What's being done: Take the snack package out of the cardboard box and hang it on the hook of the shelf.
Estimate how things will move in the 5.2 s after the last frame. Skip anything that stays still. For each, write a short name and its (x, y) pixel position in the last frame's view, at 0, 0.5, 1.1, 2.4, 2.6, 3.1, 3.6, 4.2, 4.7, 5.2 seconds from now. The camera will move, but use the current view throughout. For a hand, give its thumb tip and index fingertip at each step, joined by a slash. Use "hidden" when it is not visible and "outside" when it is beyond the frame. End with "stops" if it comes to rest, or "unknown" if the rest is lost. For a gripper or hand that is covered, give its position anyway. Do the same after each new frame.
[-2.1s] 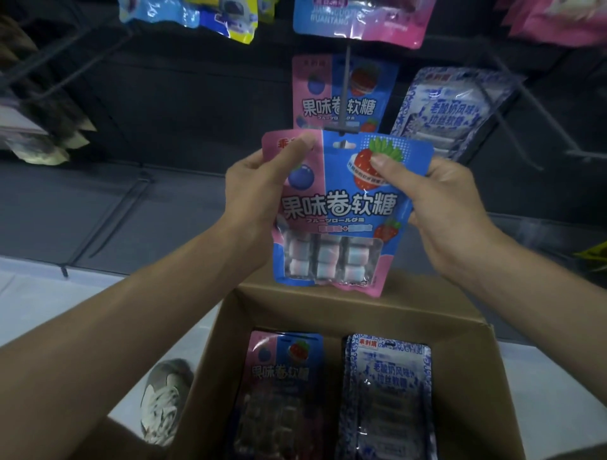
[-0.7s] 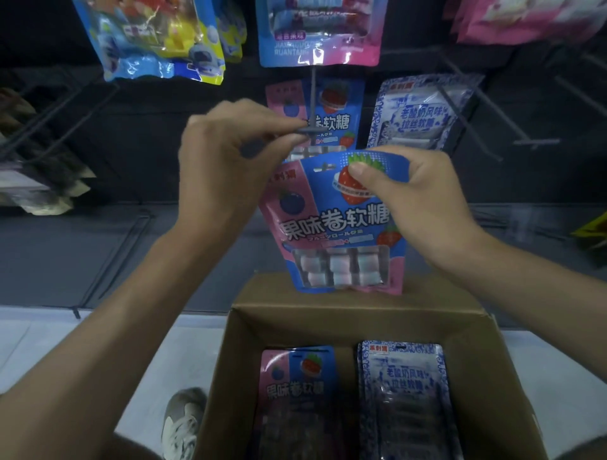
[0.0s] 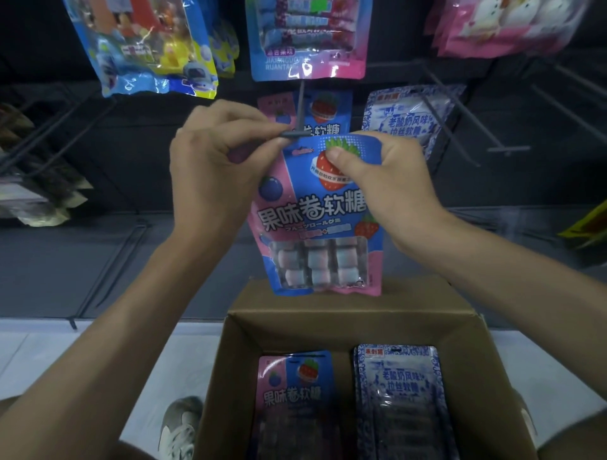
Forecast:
pink and blue candy package: (318, 213) (314, 204) (310, 207) (309, 188) (309, 182) (307, 175) (308, 156) (311, 149) stops
left hand: (284, 135)/(286, 119) (286, 137)/(284, 119) (277, 172)/(284, 153) (264, 151)/(262, 166) (265, 148)/(264, 160) (265, 159)/(266, 170) (268, 131)/(263, 148) (284, 144)/(273, 140) (286, 137)/(273, 142) (288, 138)/(279, 147)
right hand: (333, 151)/(330, 147) (325, 146)/(325, 146) (321, 181)/(323, 188) (343, 150)/(350, 173) (342, 149)/(350, 169) (333, 152)/(343, 167) (332, 128)/(336, 147) (330, 150)/(348, 145) unknown

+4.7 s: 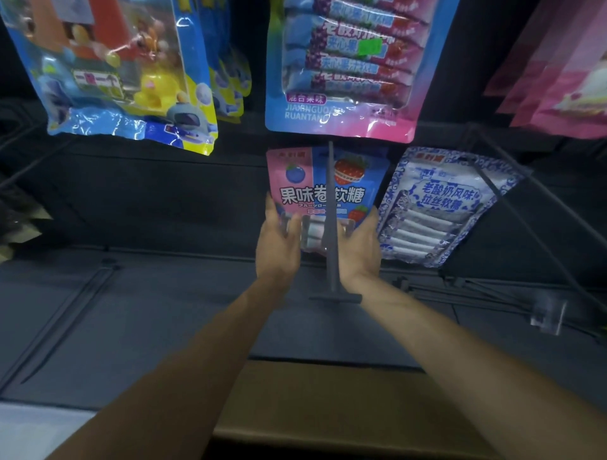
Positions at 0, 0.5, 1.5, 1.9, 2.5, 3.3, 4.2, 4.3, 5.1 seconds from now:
left hand: (300, 197)/(280, 194) (302, 197)/(286, 199) (303, 216)/(287, 207) (300, 235)/(277, 222) (294, 329)/(271, 295) outside outside outside outside

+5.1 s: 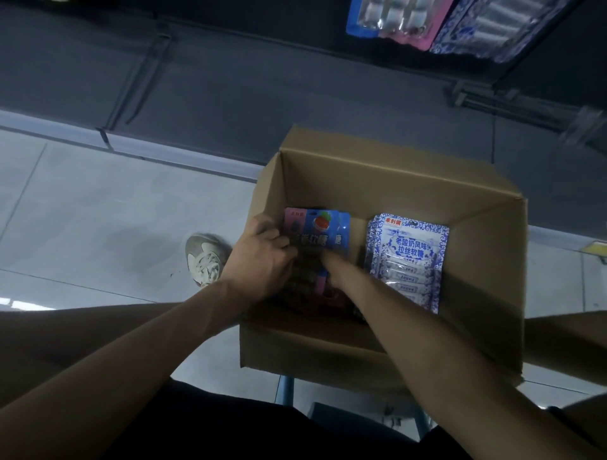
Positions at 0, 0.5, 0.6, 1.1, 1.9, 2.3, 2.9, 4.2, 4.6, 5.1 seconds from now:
pink and blue candy package: (315, 254) (318, 248) (322, 246) (362, 226) (419, 158) (395, 131) (452, 88) (448, 69) (454, 38) (433, 45)
left hand: (293, 257)/(285, 260) (287, 259)/(278, 263) (281, 260)/(274, 264) (289, 257)/(282, 250) (373, 152)/(374, 157) (364, 103)/(374, 121) (407, 78)/(399, 104) outside outside outside

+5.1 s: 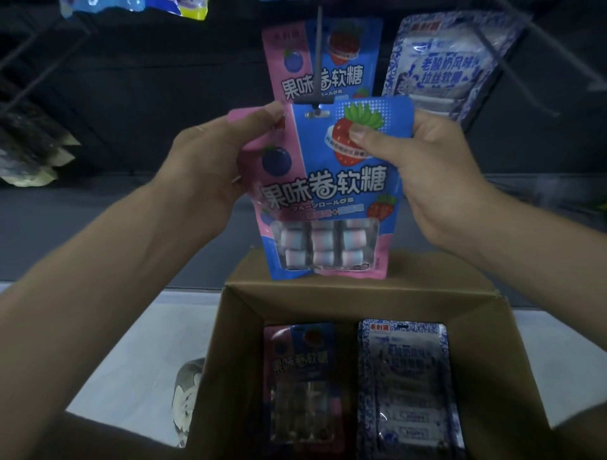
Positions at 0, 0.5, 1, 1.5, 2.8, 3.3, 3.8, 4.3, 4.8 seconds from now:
pink and blue candy package: (324, 190) (326, 179) (326, 196) (324, 166) (322, 113) (322, 91) (323, 99) (323, 92) (321, 100)
left hand: (280, 113)/(279, 121) (280, 115)/(282, 127) (309, 237)/(305, 215) (303, 191)/(277, 189) (303, 126)/(291, 131) (303, 106)/(275, 91) unknown
right hand: (354, 136)/(353, 129) (355, 139)/(352, 140) (345, 226)/(347, 222) (347, 174)/(358, 183) (343, 124)/(364, 112) (327, 112)/(387, 61) (331, 136)/(368, 90) (337, 130)/(366, 93) (332, 138)/(359, 102)

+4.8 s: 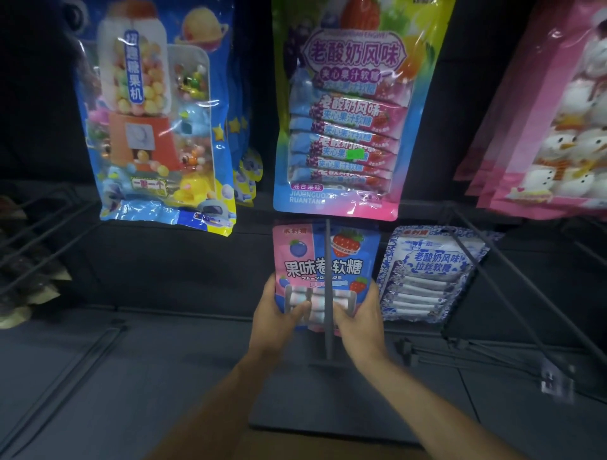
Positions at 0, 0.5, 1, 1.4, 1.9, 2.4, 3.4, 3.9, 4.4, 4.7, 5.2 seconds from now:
left hand: (310, 301)/(294, 274) (292, 338)/(273, 305) outside/(278, 369) outside outside outside outside outside outside outside (301, 400)/(293, 389)
right hand: (332, 307)/(358, 275) (341, 330)/(378, 296) outside/(393, 354) outside outside outside outside outside outside outside (382, 417)/(380, 401)

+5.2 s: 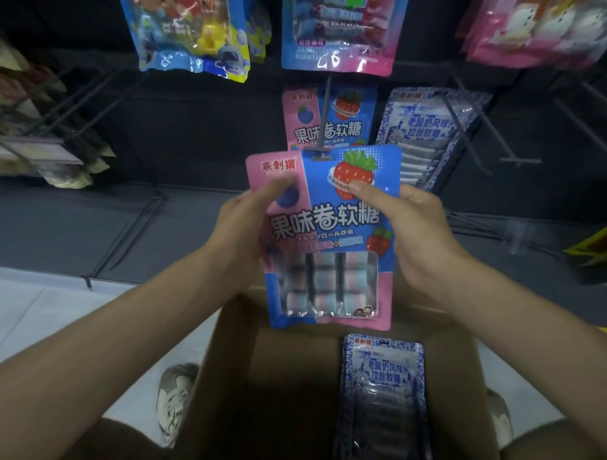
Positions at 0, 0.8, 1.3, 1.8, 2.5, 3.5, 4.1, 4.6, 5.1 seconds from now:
pink and blue candy package: (326, 237) (328, 231) (320, 225) (318, 224) (322, 232) (323, 183) (327, 177) (325, 162) (324, 159)
left hand: (299, 180)/(296, 195) (300, 168)/(295, 190) (297, 165)/(296, 182) (298, 163)/(299, 177) (296, 180)/(291, 203) (293, 200)/(295, 177) (289, 180)/(289, 181) (291, 131)/(295, 136) (286, 139)/(286, 153)
right hand: (350, 187)/(352, 188) (345, 179)/(347, 184) (344, 180)/(343, 184) (339, 179)/(339, 198) (344, 249)/(348, 244) (347, 227)/(351, 193) (344, 212)/(355, 190) (360, 145)/(366, 158) (355, 148)/(363, 156)

